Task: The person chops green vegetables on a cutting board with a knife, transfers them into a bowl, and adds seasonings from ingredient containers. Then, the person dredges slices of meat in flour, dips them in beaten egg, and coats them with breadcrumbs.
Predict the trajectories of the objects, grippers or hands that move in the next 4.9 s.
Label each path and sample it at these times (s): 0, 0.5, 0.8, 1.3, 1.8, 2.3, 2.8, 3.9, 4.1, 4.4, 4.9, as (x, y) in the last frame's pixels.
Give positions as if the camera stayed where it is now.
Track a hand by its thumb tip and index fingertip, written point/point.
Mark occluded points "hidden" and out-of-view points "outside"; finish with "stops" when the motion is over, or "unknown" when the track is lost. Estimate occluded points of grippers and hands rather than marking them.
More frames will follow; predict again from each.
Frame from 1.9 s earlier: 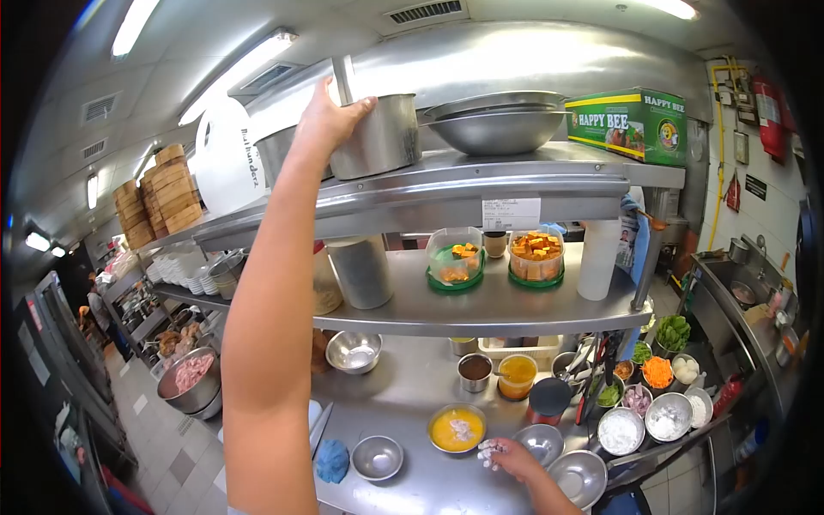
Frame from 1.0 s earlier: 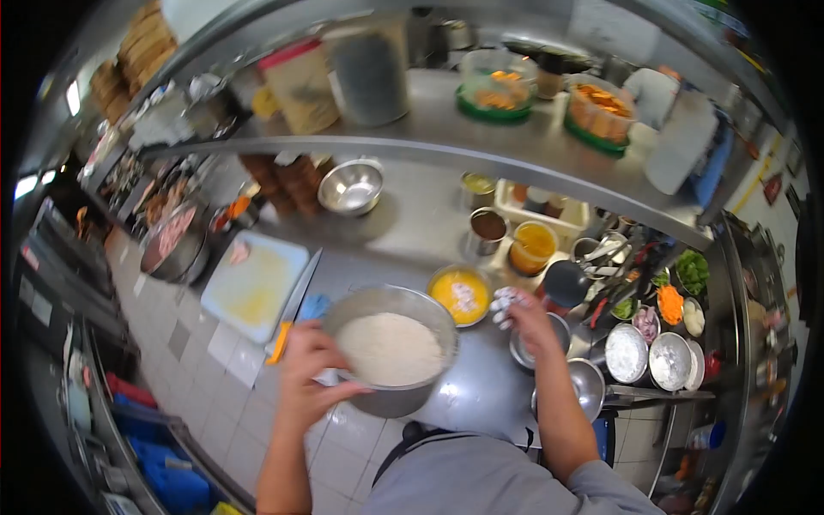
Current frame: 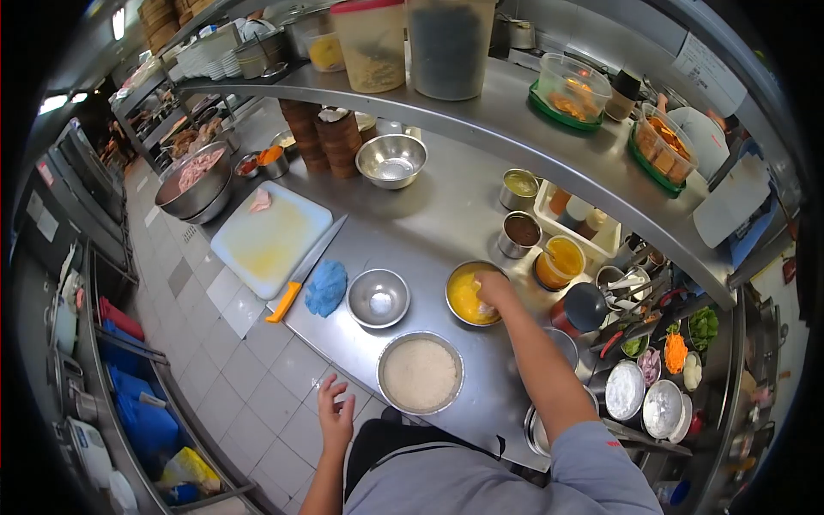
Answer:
metal pot of breadcrumbs: (420, 373) (420, 373) (420, 373) (420, 373) (420, 373) (420, 372) (405, 348) stops
coated meat slice: (483, 304) (470, 299) (474, 292) (473, 302) (472, 290) (474, 294) (471, 290) (466, 296) (472, 283) (481, 278) (480, 296)
left hand: (354, 396)/(348, 384) (341, 327)/(336, 315) (352, 303)/(350, 295) (352, 315)/(354, 307) (358, 300)/(360, 292) (388, 345)/(388, 329) (371, 321)/(370, 309) (350, 328)/(349, 315) (357, 334)/(359, 324) (398, 371)/(412, 341) (416, 369)/(428, 331)
right hand: (481, 290)/(475, 275) (475, 305)/(476, 282) (487, 292)/(485, 281) (476, 300)/(478, 284) (485, 280)/(482, 265) (482, 299)/(481, 280) (483, 295)/(481, 281) (470, 299)/(469, 287) (477, 285)/(474, 275) (488, 282)/(488, 271) (483, 299)/(486, 287)

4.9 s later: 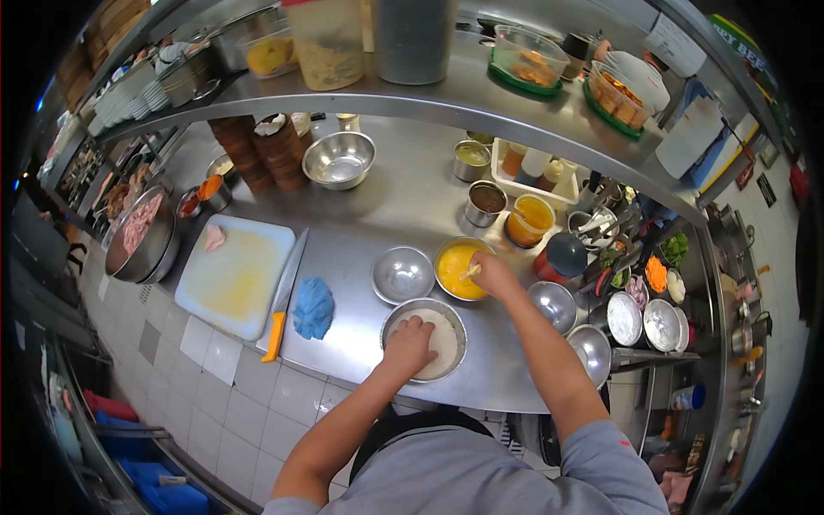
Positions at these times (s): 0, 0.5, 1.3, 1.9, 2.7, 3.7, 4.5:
coated meat slice: (471, 272) (476, 265) (474, 271) (419, 348) hidden hidden hidden
left hand: (433, 360)/(433, 320) (433, 364)/(440, 330) (431, 331)/(431, 317) (412, 323)/(411, 309) (438, 332)/(432, 344) (427, 350)/(424, 328) (439, 334)/(432, 339)
right hand: (474, 274)/(474, 261) (481, 267)/(481, 256) (481, 266)/(481, 263) (450, 346)/(437, 342) (475, 261)/(475, 256) stops

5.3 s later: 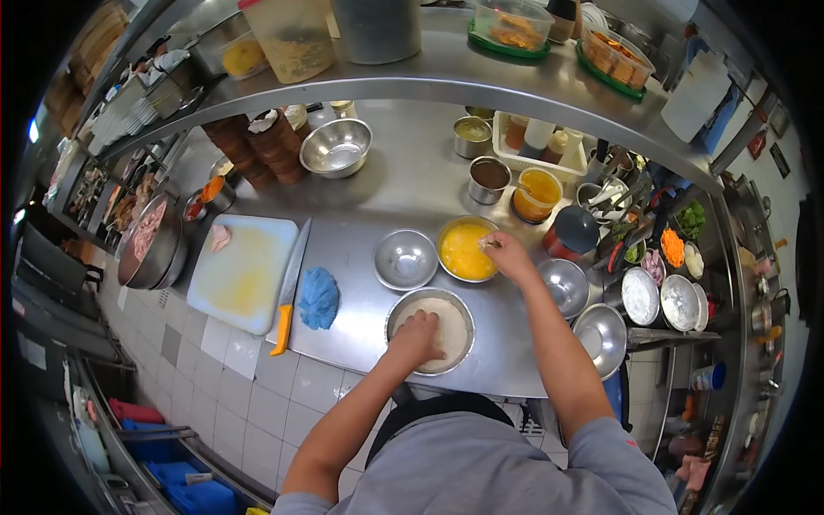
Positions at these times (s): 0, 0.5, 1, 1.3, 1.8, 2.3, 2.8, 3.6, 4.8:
coated meat slice: hidden (423, 321) (411, 262) stops
coated meat slice: hidden hidden hidden hidden hidden hidden (455, 247) (470, 246) (472, 240)
left hand: (439, 346)/(433, 323) (419, 319)/(420, 306) (407, 279)/(404, 266) (426, 326)/(423, 312) (422, 323)/(420, 314) (422, 323)/(420, 314) (424, 326)/(421, 316) (436, 352)/(438, 312) (423, 301)/(421, 289)
right hand: (482, 244)/(483, 240) (489, 249)/(490, 244) (492, 243)/(492, 238) (478, 245)/(477, 226) (461, 253)/(455, 243) (456, 243)/(457, 235) (459, 249)/(453, 233) (482, 248)/(467, 231) (480, 243)/(475, 204)

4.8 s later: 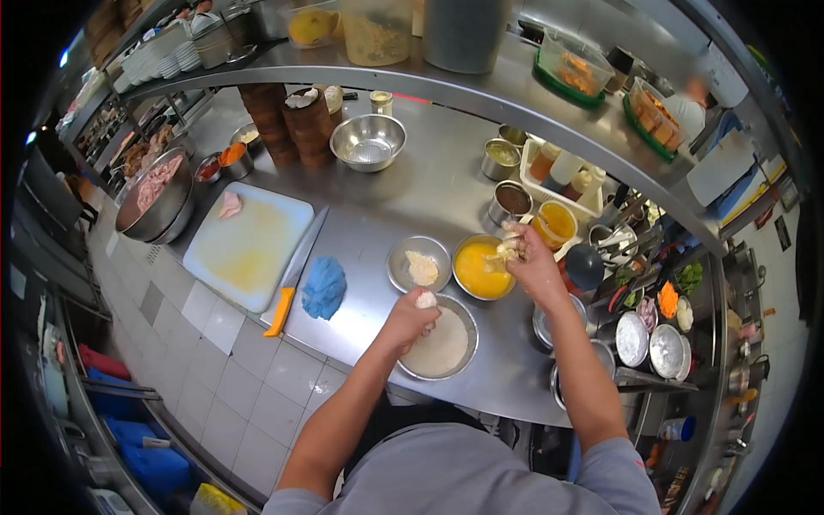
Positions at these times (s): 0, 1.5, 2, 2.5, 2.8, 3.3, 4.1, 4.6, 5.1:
coated meat slice: (498, 259) hidden hidden hidden hidden hidden (440, 355) (443, 356) (436, 267)
left hand: (438, 309)/(437, 297) (446, 326)/(435, 332) (458, 336)/(448, 344) (445, 367)/(444, 336) (442, 347)/(441, 329) (452, 352)/(446, 361) (448, 338)/(443, 336) (435, 350)/(441, 337) (431, 273)/(431, 258)
right hand: (506, 264)/(507, 226) (503, 255)/(511, 229) (500, 255)/(508, 231) (502, 260)/(510, 234) (504, 260)/(512, 235) (503, 262)/(510, 236) (500, 261)/(505, 235) (502, 263)/(507, 240) (508, 266)/(513, 243)

